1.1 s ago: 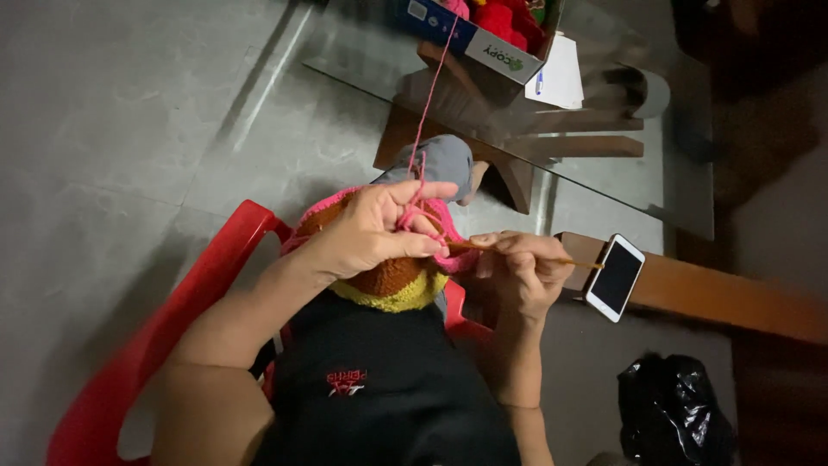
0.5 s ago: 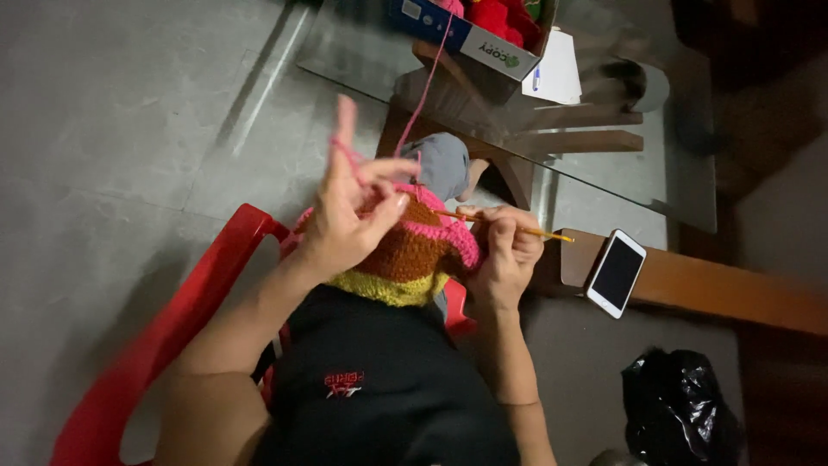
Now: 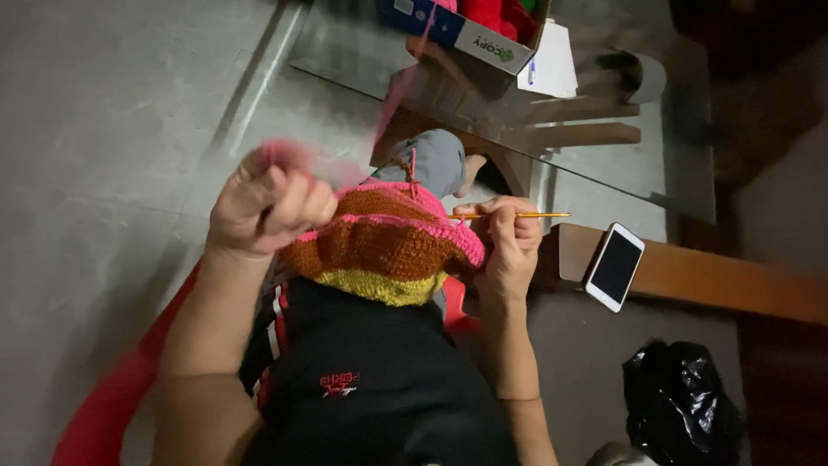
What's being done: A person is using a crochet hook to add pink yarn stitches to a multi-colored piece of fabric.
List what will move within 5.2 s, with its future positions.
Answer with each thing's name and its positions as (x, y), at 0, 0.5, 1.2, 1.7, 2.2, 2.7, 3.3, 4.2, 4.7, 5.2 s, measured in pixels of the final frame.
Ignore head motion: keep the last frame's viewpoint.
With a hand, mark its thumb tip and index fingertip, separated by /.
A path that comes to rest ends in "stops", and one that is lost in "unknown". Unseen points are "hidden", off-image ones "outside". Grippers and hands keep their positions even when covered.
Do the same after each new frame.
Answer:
orange crochet hook: (510, 216) (510, 215) (521, 218) (504, 227) (501, 227) (509, 216) (550, 234) (518, 236) (518, 236) (475, 225)
pink yarn strand: (378, 140) (381, 151) (413, 142) (370, 141) (417, 130) (423, 142) (428, 145) (423, 146) stops
left hand: (280, 177)/(284, 137) (301, 176)/(310, 154) (471, 248)/(429, 142) (399, 199)/(403, 206) (449, 223)/(412, 133) (441, 227)/(444, 206) (437, 222)/(440, 201) (440, 227)/(442, 201) (439, 227)/(439, 192) (443, 227)/(402, 134)
right hand: (508, 205)/(494, 211) (513, 204)/(495, 212) (515, 211)/(504, 200) (494, 213)/(487, 206) (495, 215)/(488, 207) (521, 224)/(501, 211) (558, 224)/(537, 220) (510, 227)/(499, 225) (508, 225)/(495, 225) (455, 215)/(452, 199)

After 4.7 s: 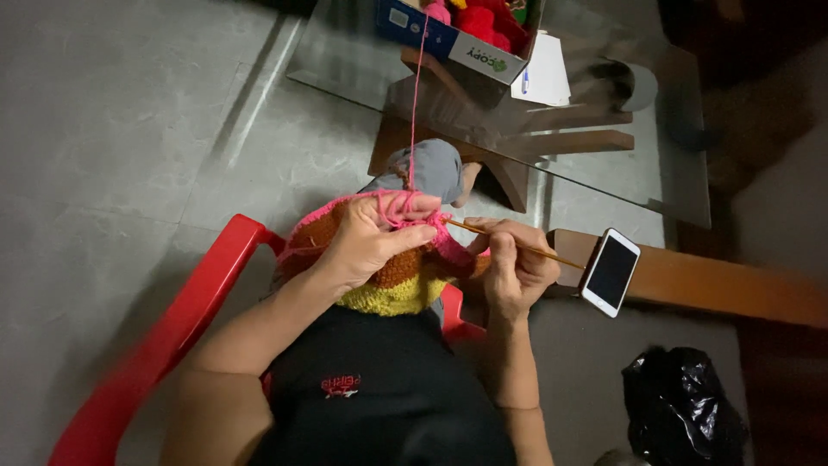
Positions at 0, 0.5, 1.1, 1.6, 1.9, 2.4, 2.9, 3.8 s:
orange crochet hook: (511, 242) (469, 232) (460, 233) (483, 244) (493, 241) (487, 241) (507, 235) (481, 236)
pink, brown and yellow crocheted fabric: (386, 260) (375, 258) (381, 257) (365, 249) (373, 254) (377, 257) stops
pink yarn strand: (411, 155) (414, 154) (398, 152) (413, 158) (409, 156) (420, 155) (408, 158) (354, 154)
left hand: (434, 234)/(434, 200) (438, 234)/(397, 144) (400, 233)/(376, 255) (450, 258)/(445, 229) (443, 247)/(434, 178) (437, 253)/(445, 197) (423, 250)/(433, 211) (405, 218)/(401, 189)
right hand: (501, 231)/(489, 232) (450, 222)/(447, 207) (441, 223)/(439, 210) (473, 239)/(473, 221) (484, 232)/(472, 220) (486, 237)/(469, 225) (532, 230)/(506, 230) (486, 223)/(467, 233)

